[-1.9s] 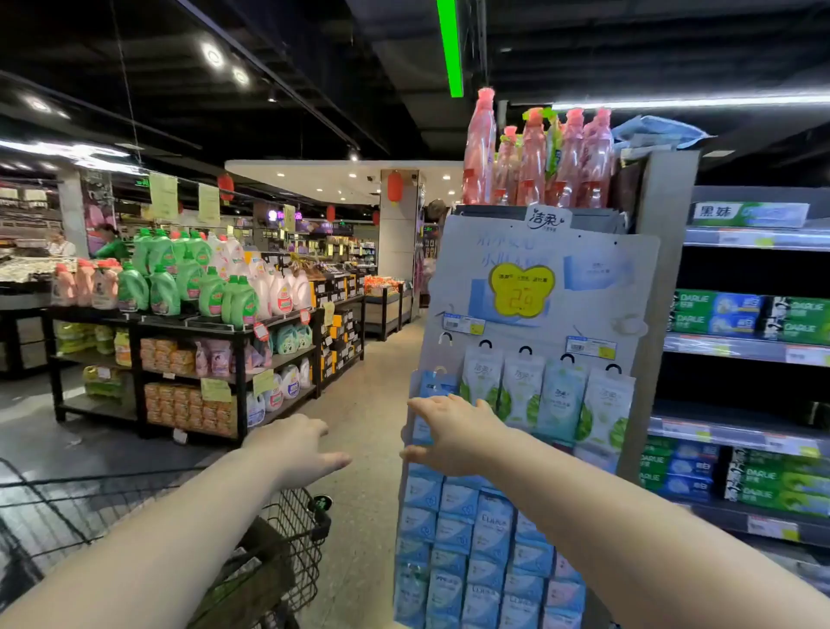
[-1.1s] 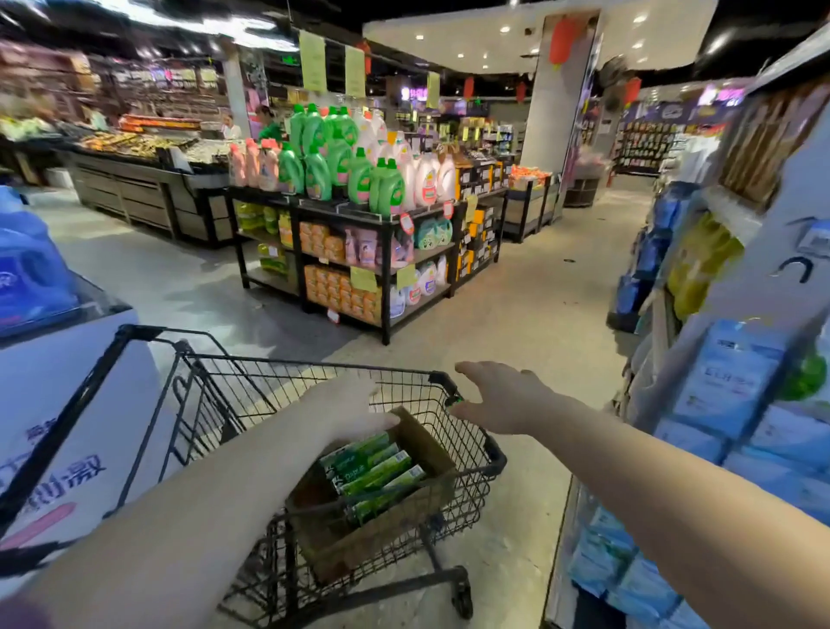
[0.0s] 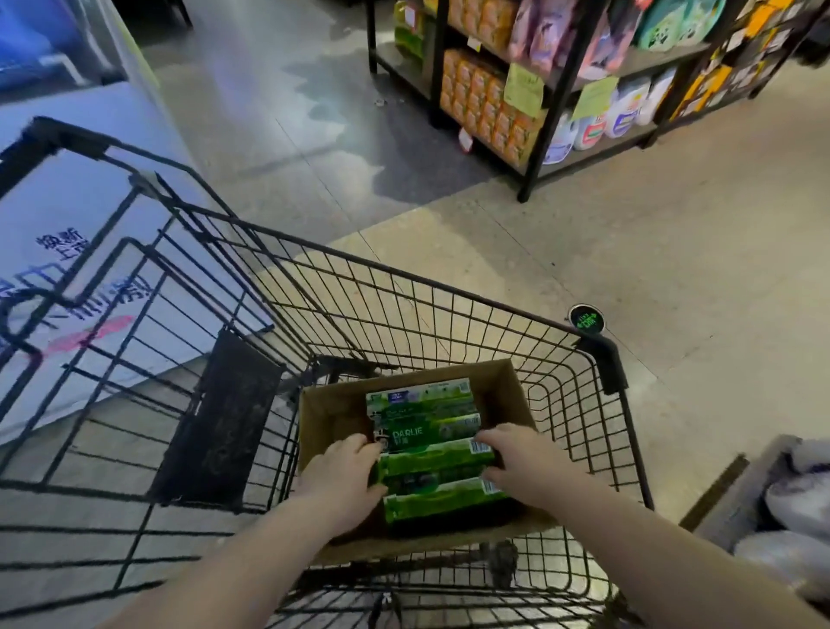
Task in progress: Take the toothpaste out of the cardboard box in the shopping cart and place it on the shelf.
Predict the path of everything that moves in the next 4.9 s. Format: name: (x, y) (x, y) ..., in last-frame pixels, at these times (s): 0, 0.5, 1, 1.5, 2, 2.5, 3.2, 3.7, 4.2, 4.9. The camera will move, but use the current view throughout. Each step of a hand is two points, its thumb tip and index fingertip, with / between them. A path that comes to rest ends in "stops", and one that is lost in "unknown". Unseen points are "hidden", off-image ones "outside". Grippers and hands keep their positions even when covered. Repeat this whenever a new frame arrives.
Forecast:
green Darlie toothpaste box: (434, 458) (434, 458) (438, 450) (463, 417) (468, 384) (559, 393) hidden hidden hidden hidden
green Darlie toothpaste box: (419, 399) (419, 399) (427, 400) (429, 407) (419, 425) (472, 492) hidden hidden hidden hidden
left hand: (390, 477)/(385, 432) (402, 452)/(394, 417) (391, 409)/(387, 382) (394, 425)/(389, 393) (393, 440)/(386, 414) (413, 516)/(401, 458) unknown
right hand: (478, 466)/(468, 427) (461, 460)/(450, 426) (474, 451)/(463, 420) (494, 436)/(490, 403) (504, 408)/(503, 371) (622, 432)/(614, 354) unknown

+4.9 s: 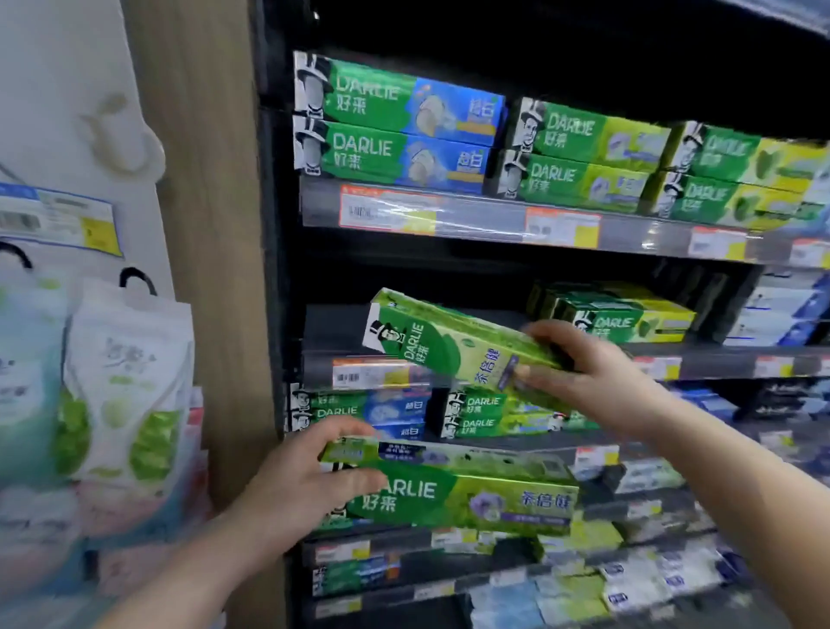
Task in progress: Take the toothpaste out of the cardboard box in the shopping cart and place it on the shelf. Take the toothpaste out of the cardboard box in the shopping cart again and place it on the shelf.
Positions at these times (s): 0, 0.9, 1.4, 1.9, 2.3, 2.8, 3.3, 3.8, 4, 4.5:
green Darlie toothpaste box: (467, 348) (421, 307) (436, 317) (436, 317) (419, 312) (412, 313) (404, 312) (425, 309) (425, 309) hidden
green Darlie toothpaste box: (447, 485) (433, 387) (434, 299) (407, 282) (399, 281) (398, 281) (397, 278) (424, 277) (424, 277) hidden
left hand: (398, 479)/(386, 432) (375, 411)/(376, 379) (384, 299)/(379, 275) (359, 269)/(348, 243) (350, 276)/(328, 285) (344, 295)/(327, 287) (348, 293)/(321, 273) (386, 302)/(338, 261) (384, 367)/(349, 353) outside
right hand: (513, 368)/(514, 329) (418, 313)/(407, 290) (481, 292)/(472, 267) (461, 305)/(449, 289) (451, 305)/(454, 287) (445, 296)/(441, 295) (443, 296)/(444, 296) (468, 307)/(464, 275) (450, 361)/(431, 319) outside

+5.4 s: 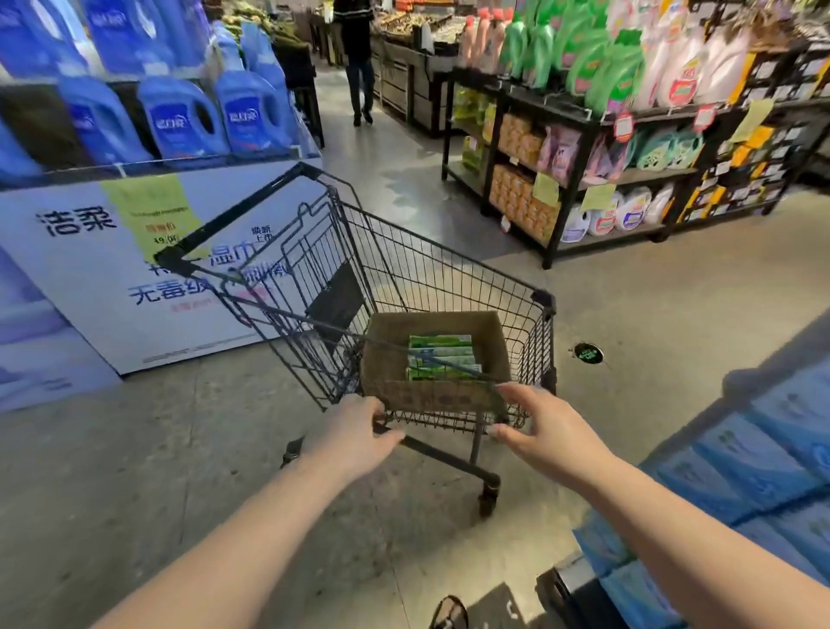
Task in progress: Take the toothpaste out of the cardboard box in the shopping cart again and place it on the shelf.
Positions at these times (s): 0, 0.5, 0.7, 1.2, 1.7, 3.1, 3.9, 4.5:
green Darlie toothpaste box: (444, 372) (444, 372) (444, 372) (444, 372) (444, 372) (456, 322) (462, 270) (550, 282)
green Darlie toothpaste box: (440, 341) (440, 341) (440, 341) (440, 341) (440, 341) (434, 350) (431, 300) (486, 317)
left hand: (405, 428)/(385, 410) (415, 309)/(402, 300) (416, 290)/(408, 283) (422, 308)/(420, 306) (424, 340)/(424, 332) (424, 353)/(420, 342) (409, 298)/(416, 284) (465, 293)/(484, 273)
right hand: (487, 421)/(490, 377) (478, 321)/(481, 304) (471, 305)/(476, 293) (458, 323)/(463, 318) (461, 371)/(457, 357) (471, 328)/(473, 318) (476, 278)/(483, 266) (551, 312)/(583, 297)

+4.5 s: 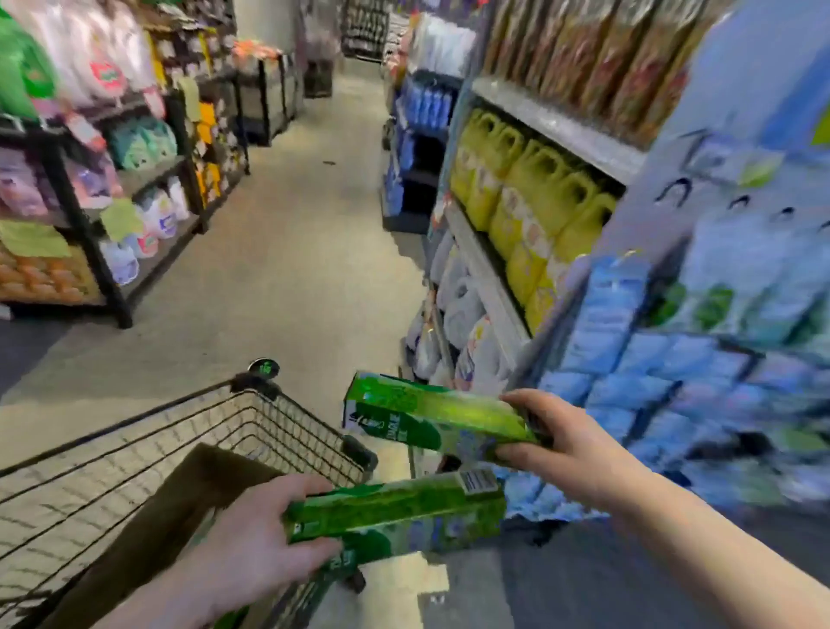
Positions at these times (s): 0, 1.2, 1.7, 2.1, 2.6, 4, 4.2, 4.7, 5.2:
green Darlie toothpaste box: (444, 418) outside outside outside outside hidden outside outside outside
green Darlie toothpaste box: (396, 516) outside outside outside outside outside outside outside outside
left hand: (351, 529)/(348, 480) outside outside outside outside outside outside outside/(828, 227) outside/(824, 259)
right hand: (493, 449)/(488, 405) outside outside outside outside outside outside outside outside

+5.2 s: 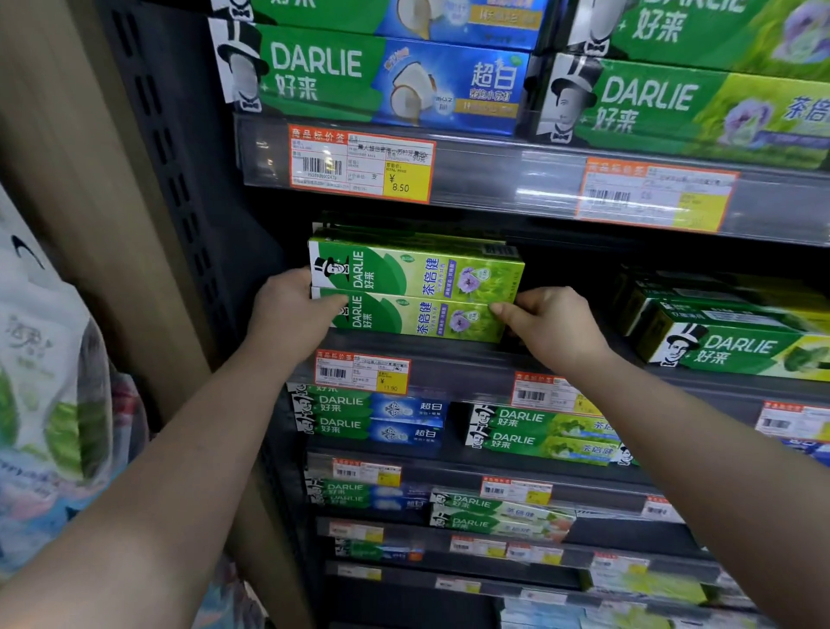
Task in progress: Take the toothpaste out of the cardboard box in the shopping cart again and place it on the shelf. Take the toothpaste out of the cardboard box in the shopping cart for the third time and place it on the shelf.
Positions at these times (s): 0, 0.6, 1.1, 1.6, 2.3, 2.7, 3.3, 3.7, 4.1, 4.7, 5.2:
left hand: (340, 296)/(344, 285) (345, 306)/(349, 279) (358, 314)/(331, 269) outside/(290, 592) unknown
right hand: (491, 299)/(512, 326) (492, 298)/(508, 321) (511, 327)/(523, 289) (521, 616)/(495, 496) unknown

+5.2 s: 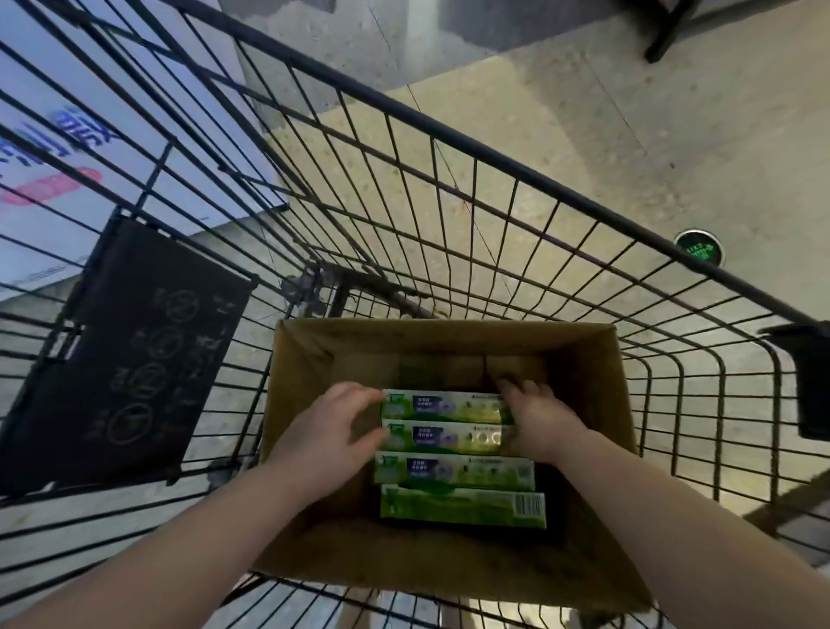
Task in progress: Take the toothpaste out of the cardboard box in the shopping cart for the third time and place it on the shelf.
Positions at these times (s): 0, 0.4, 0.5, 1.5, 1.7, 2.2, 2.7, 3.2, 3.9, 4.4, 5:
green Darlie toothpaste box: (447, 406) (459, 397) (469, 383) (515, 358) (541, 374) hidden hidden hidden hidden hidden hidden
green Darlie toothpaste box: (450, 437) (450, 437) (450, 437) (438, 451) (451, 505) hidden hidden hidden hidden hidden hidden
left hand: (392, 420)/(392, 377) (367, 412)/(364, 376) (368, 414)/(362, 374) (371, 473)/(383, 414) (353, 521)/(368, 477) outside unknown
right hand: (496, 436)/(494, 377) (508, 422)/(504, 372) (520, 414)/(516, 360) (573, 405)/(573, 341) (611, 430)/(612, 352) unknown

